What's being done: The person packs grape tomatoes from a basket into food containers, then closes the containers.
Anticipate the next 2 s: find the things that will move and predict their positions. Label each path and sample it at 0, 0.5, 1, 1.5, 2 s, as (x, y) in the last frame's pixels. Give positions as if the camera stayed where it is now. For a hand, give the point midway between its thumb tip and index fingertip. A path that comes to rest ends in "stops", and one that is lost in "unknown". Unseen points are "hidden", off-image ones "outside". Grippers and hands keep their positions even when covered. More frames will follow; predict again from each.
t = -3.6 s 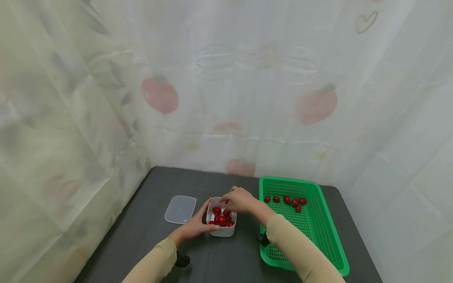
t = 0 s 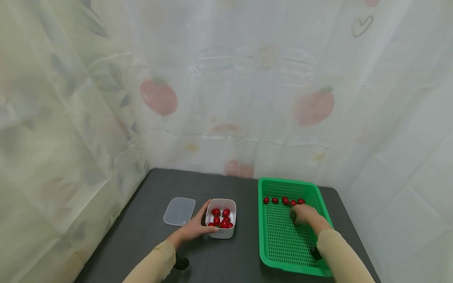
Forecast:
red grape tomato: (294, 215) (295, 220) (295, 220) (293, 218) (292, 204)
right hand: (289, 221) (292, 222) (291, 223) (290, 220) (287, 206)

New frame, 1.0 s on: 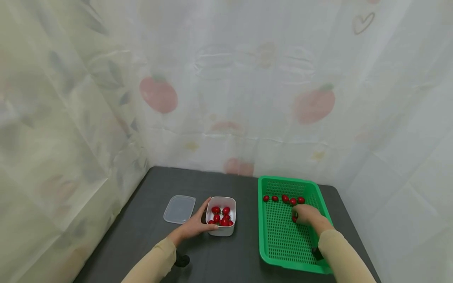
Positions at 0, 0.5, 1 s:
red grape tomato: (294, 219) (293, 216) (292, 202)
right hand: (291, 221) (290, 218) (286, 204)

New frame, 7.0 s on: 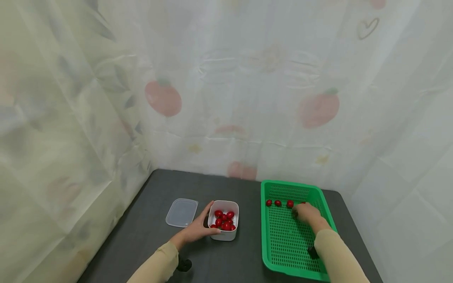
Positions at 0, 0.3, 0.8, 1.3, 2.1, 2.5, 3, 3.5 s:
red grape tomato: (295, 212) (294, 217) (292, 221) (291, 225) (292, 227) (292, 227) (292, 227) (293, 220)
right hand: (291, 217) (289, 221) (290, 225) (287, 227) (289, 227) (286, 226) (288, 228) (289, 222)

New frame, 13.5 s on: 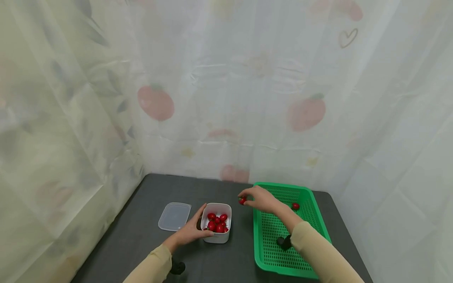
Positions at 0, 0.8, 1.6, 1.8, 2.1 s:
red grape tomato: (242, 200) (227, 206) (225, 210) (224, 211) (225, 219)
right hand: (236, 202) (221, 207) (218, 213) stops

